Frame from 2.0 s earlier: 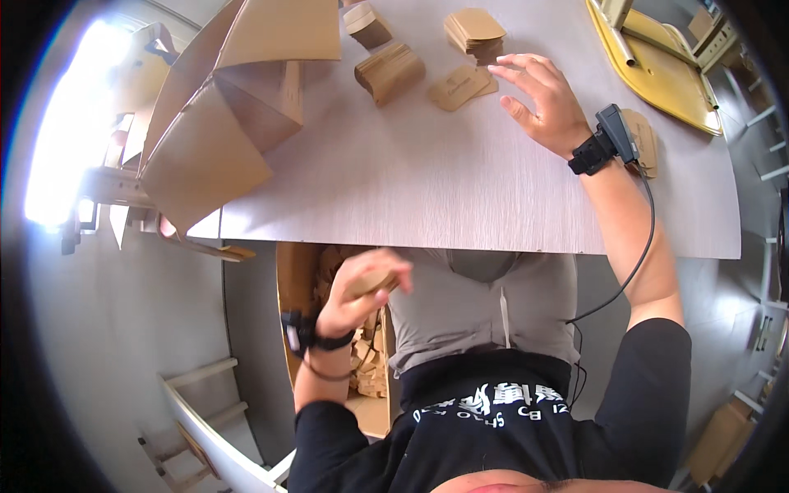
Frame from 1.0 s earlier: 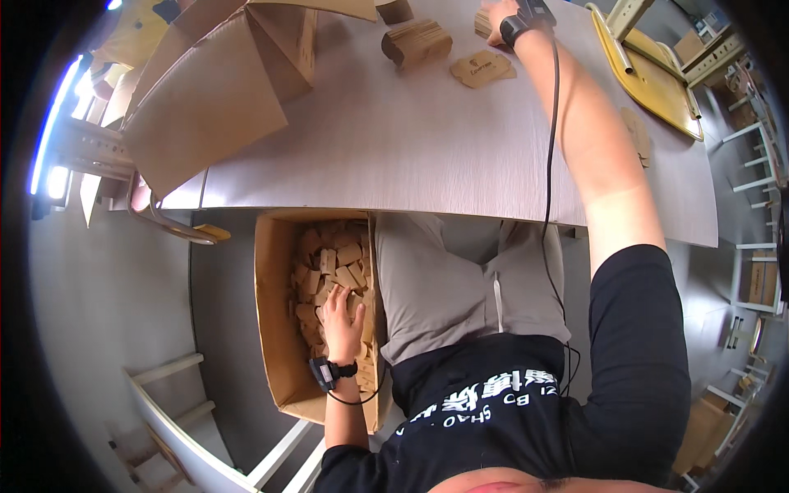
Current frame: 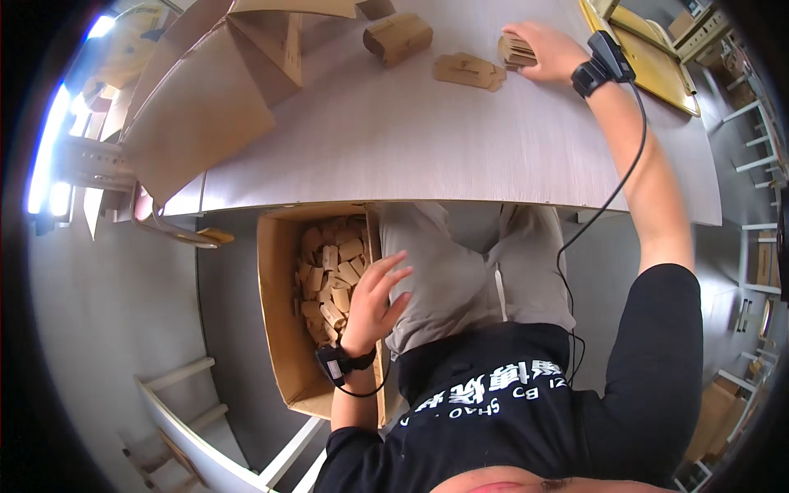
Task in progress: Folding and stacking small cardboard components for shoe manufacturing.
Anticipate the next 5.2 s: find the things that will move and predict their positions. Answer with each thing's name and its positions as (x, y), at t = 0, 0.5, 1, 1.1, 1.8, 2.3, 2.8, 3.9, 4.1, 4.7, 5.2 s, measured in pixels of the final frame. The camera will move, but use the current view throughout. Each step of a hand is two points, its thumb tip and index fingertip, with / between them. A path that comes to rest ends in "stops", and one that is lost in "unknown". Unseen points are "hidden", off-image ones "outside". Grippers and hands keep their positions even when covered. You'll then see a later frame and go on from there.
thick stack of loose cardboard blanks: (518, 51) (565, 155) (579, 188) (576, 180) (533, 55) (506, 48) (516, 30) (518, 58) (519, 56) (525, 55) (528, 65)
left hand: (405, 293)/(407, 267) (531, 213)/(547, 181) (556, 205)/(577, 148) (551, 198)/(570, 143) (521, 66)/(516, 33) (487, 57)/(478, 30) (490, 56)/(485, 31) (486, 60)/(481, 39) (488, 60)/(483, 40) (501, 45)/(498, 20) (519, 40)/(520, 19)
right hand: (522, 63)/(504, 27) (575, 191)/(555, 122) (587, 204)/(583, 160) (585, 196)/(581, 150) (530, 44)/(528, 44) (508, 68)/(490, 18) (508, 46)/(507, 6) (520, 66)/(522, 26) (515, 81)/(512, 37) (520, 108)/(518, 62) (515, 117)/(520, 68)

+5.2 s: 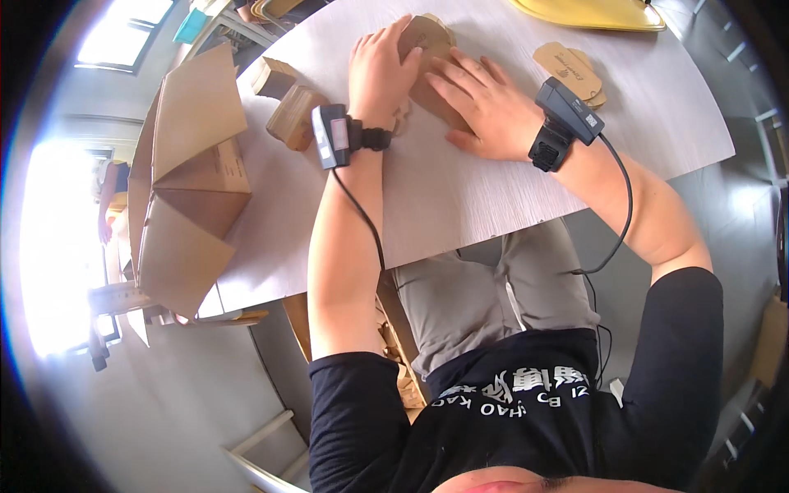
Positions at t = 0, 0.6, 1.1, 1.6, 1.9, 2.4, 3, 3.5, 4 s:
thick stack of loose cardboard blanks: (434, 71) (432, 79) (443, 90) (459, 96) (493, 106) stops
left hand: (418, 45)/(409, 19) (426, 43)/(414, 20) (429, 48)/(429, 41) (427, 52)/(420, 37) (440, 47)/(428, 39) (423, 38)/(422, 24) (416, 30)/(411, 12) (409, 28)/(418, 10) (420, 33)/(427, 17)
right hand: (451, 131)/(430, 77) (455, 127)/(437, 68) (478, 123)/(446, 68) (487, 105)/(457, 58) (561, 74)/(555, 27) (592, 92)/(577, 54) (594, 111)/(586, 73) (593, 106)/(588, 71) (585, 112)/(595, 69)

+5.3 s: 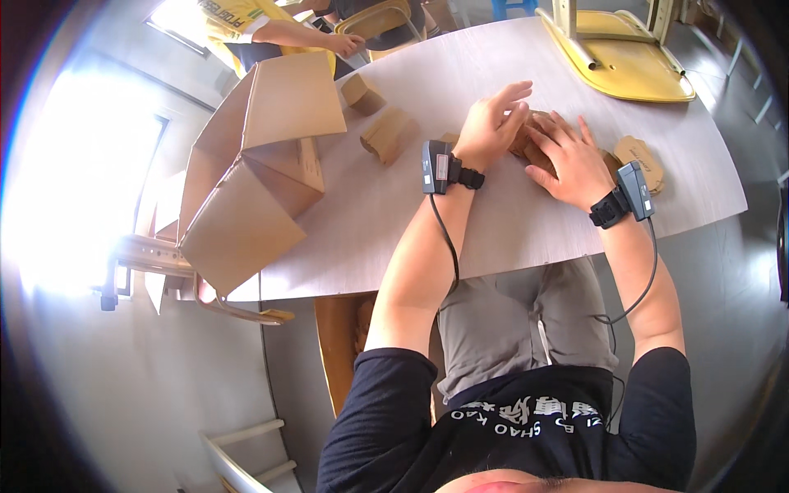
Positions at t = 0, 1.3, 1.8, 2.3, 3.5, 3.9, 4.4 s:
thick stack of loose cardboard blanks: (534, 142) (546, 136) (549, 151) stops
thin stack of printed cardboard blanks: (640, 163) (635, 159) (627, 163) (631, 223) (583, 142) (601, 157) (594, 151)
left hand: (524, 104)/(526, 86) (595, 180)/(604, 150) (574, 137)/(577, 102) (561, 116)/(563, 87) (494, 83)/(496, 65) (497, 88)/(500, 69) (508, 92)/(510, 74)
right hand: (530, 167)/(531, 127) (630, 173)/(639, 138) (629, 191)/(640, 149) (642, 251)/(640, 203) (573, 143)/(569, 110) (596, 184)/(584, 122) (578, 170)/(575, 125)

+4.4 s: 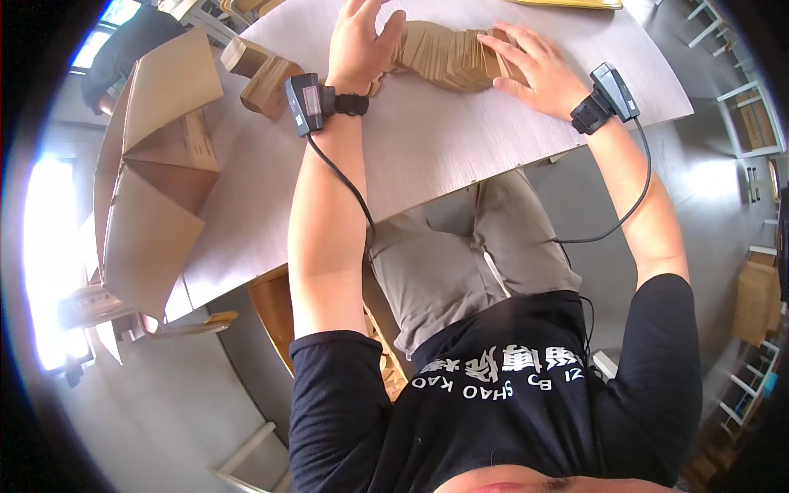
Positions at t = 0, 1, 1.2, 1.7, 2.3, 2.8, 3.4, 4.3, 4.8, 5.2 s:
thin stack of printed cardboard blanks: (510, 59) (541, 61) stops
bundle of cardboard blanks: (270, 86) (280, 81) (282, 80) (284, 77) (422, 133) (494, 209) (524, 176) (570, 119) (528, 97) (621, 123)
thin rubber band: hidden hidden hidden hidden hidden (479, 214) (483, 225) (360, 164) (304, 139) (304, 139)
left hand: (399, 11)/outside (313, 45)/(308, 27) (294, 69)/(267, 47) (294, 95)/(260, 59) (441, 180)/(384, 79) (463, 246)/(475, 236) (469, 245)/(470, 243) (333, 100)/(322, 60) (553, 137)/(498, 61) (600, 178)/(606, 72)
right hand: (494, 82)/(485, 36) (519, 79)/(510, 25) (579, 60)/(572, 16) (556, 66)/(560, 24) (503, 199)/(473, 87) (516, 239)/(466, 185) (573, 182)/(510, 145) (607, 124)/(564, 89) (546, 126)/(558, 56) (601, 129)/(611, 79)

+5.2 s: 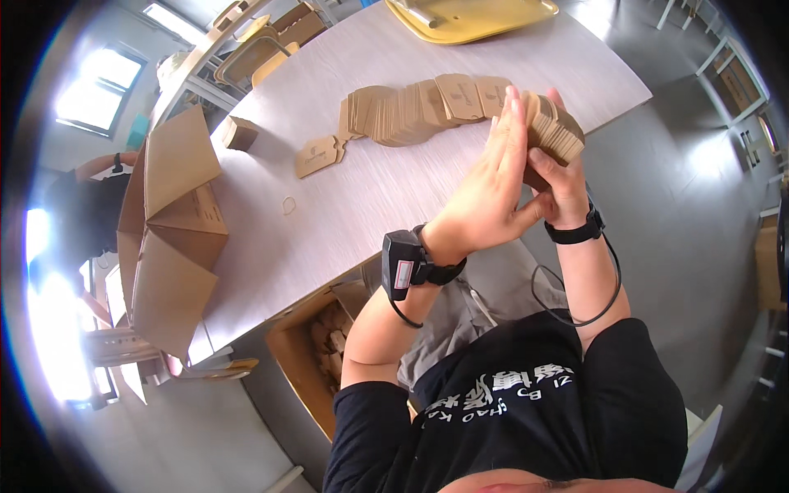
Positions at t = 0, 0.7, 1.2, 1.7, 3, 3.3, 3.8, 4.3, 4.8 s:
thin stack of printed cardboard blanks: (475, 96) (475, 96) (482, 98) (490, 99) hidden hidden (457, 88) stops
bundle of cardboard blanks: (550, 136) (585, 144) (603, 146) (598, 142) (495, 84) (515, 72) (531, 74) (535, 74) (524, 76)
left hand: (543, 195)/(513, 94) (570, 212)/(543, 92) (517, 128)/(523, 85) (496, 121)/(499, 71) (479, 83)/(461, 60) (512, 82)/(495, 47) (522, 92)/(511, 59) (523, 96)/(514, 55) (344, 121)/(314, 81)
right hand: (529, 149)/(545, 94) (588, 157)/(578, 115) (621, 163)/(597, 117) (605, 156)/(591, 113) (501, 91)/(508, 51) (518, 81)/(535, 55) (541, 70)/(547, 49) (547, 70)/(557, 50) (578, 58)/(573, 41)

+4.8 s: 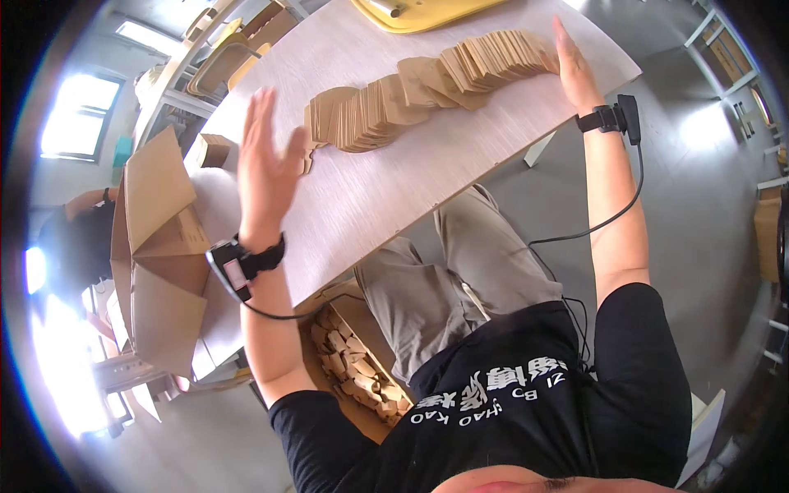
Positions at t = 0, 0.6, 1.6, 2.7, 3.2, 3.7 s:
bundle of cardboard blanks: (213, 152) (214, 145) (213, 145) (398, 232) (429, 229) (462, 191)
left hand: (308, 127)/(274, 89) (242, 151)/(211, 148) (216, 148)/(200, 151) (433, 267)/(387, 250) (430, 271)/(436, 246) (399, 270)/(406, 271)
right hand: (562, 36)/(556, 18) (566, 38)/(558, 17) (565, 48)/(555, 30) (414, 275)/(404, 172) (438, 232)/(422, 198) (491, 191)/(461, 166)

